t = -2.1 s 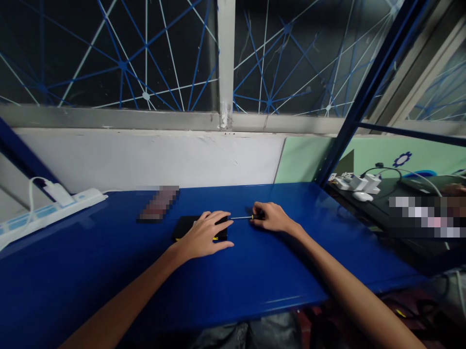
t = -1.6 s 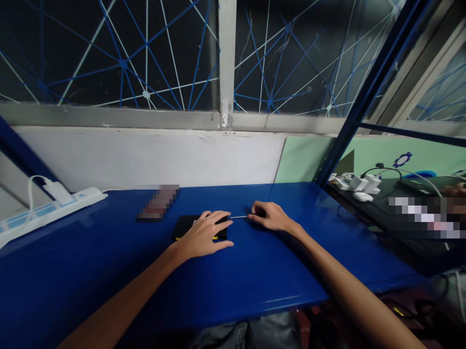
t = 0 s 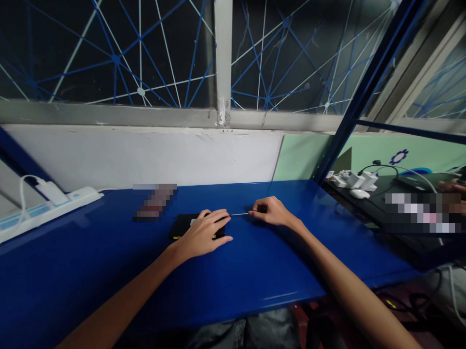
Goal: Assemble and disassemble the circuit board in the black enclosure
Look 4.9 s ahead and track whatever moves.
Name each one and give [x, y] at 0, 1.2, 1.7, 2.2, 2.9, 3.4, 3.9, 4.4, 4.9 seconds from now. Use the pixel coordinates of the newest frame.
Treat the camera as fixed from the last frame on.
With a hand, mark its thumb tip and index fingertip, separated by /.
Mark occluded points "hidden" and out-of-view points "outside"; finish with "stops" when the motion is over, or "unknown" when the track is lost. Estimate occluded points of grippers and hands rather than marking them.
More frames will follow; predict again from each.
screwdriver with black and yellow handle: [249, 213] [249, 225] stops
left hand: [231, 238]/[234, 220] [226, 237]/[227, 211] [227, 237]/[227, 211] [226, 236]/[225, 212] [226, 235]/[227, 212] [221, 234]/[230, 218] [223, 232]/[230, 229] stops
right hand: [252, 213]/[257, 216] [248, 225]/[256, 231] [249, 229]/[255, 232] [247, 222]/[260, 237] [246, 225]/[253, 225] [249, 236]/[256, 226] [248, 228]/[253, 226] [248, 228]/[253, 225] [250, 235]/[254, 225]

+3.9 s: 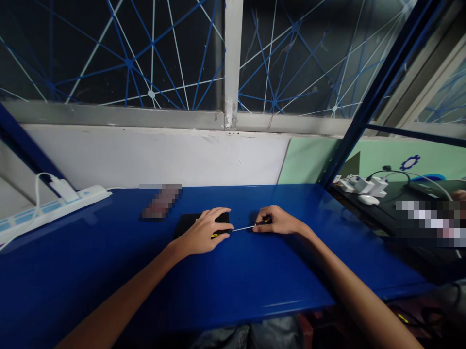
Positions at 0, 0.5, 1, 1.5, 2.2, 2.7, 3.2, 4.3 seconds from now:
screwdriver with black and yellow handle: [253, 227] [253, 227] [253, 229] [253, 227] [256, 221] [247, 219] [235, 231] [242, 208]
left hand: [228, 234]/[235, 231] [229, 235]/[234, 233] [229, 234]/[232, 234] [230, 234]/[233, 233] [232, 230]/[234, 231] [218, 236]/[225, 213] [213, 239]/[220, 214] [213, 237]/[220, 213]
right hand: [254, 231]/[258, 229] [253, 231]/[258, 228] [255, 238]/[259, 228] [254, 235]/[260, 228] [258, 229]/[265, 224] [246, 229]/[249, 225] [236, 235]/[233, 235] [241, 213]/[242, 215]

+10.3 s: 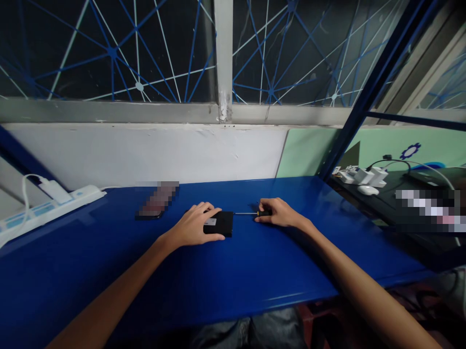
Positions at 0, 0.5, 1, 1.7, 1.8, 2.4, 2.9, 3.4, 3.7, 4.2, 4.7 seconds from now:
screwdriver with black and yellow handle: [256, 213] [256, 213] [256, 213] [256, 213] [256, 213] [256, 211] [257, 211] [255, 214] [259, 208] [263, 206] [255, 224]
left hand: [223, 237]/[224, 211] [223, 237]/[224, 211] [223, 236]/[224, 212] [224, 237]/[224, 212] [223, 237]/[224, 212] [223, 237]/[224, 211] [223, 239]/[226, 211] [239, 252]/[239, 220] [240, 250]/[242, 218] [235, 242]/[235, 212] [232, 233]/[233, 211]
right hand: [256, 221]/[263, 213] [258, 218]/[263, 214] [256, 216]/[263, 216] [257, 214]/[264, 215] [257, 218]/[264, 213] [256, 211]/[264, 217] [259, 216]/[264, 210] [257, 219]/[263, 212] [261, 215]/[267, 209] [263, 213]/[271, 209] [255, 228]/[266, 229]

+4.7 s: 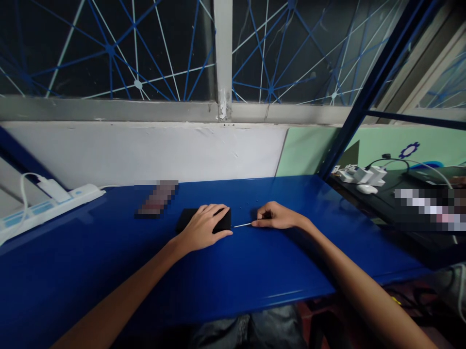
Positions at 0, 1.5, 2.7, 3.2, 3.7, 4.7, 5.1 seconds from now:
right hand: [254, 226]/[265, 227] [253, 224]/[264, 227] [255, 232]/[261, 221] [256, 231]/[265, 224] [254, 217]/[258, 222] stops

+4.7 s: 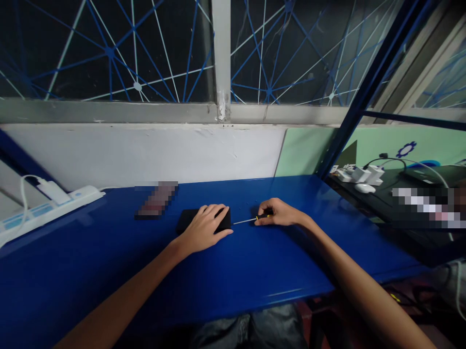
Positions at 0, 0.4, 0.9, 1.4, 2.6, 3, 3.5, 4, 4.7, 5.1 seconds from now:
screwdriver with black and yellow handle: [253, 219] [254, 220] [254, 221] [254, 221] [254, 221] [254, 220] [256, 218] [257, 215] [265, 203] [267, 201]
right hand: [256, 226]/[262, 222] [255, 226]/[260, 221] [257, 229]/[262, 220] [254, 224]/[261, 226] [254, 228]/[259, 221] [254, 227]/[263, 222] [256, 227]/[265, 217] [256, 223]/[266, 215] [263, 210]/[275, 207] [264, 205]/[271, 205]

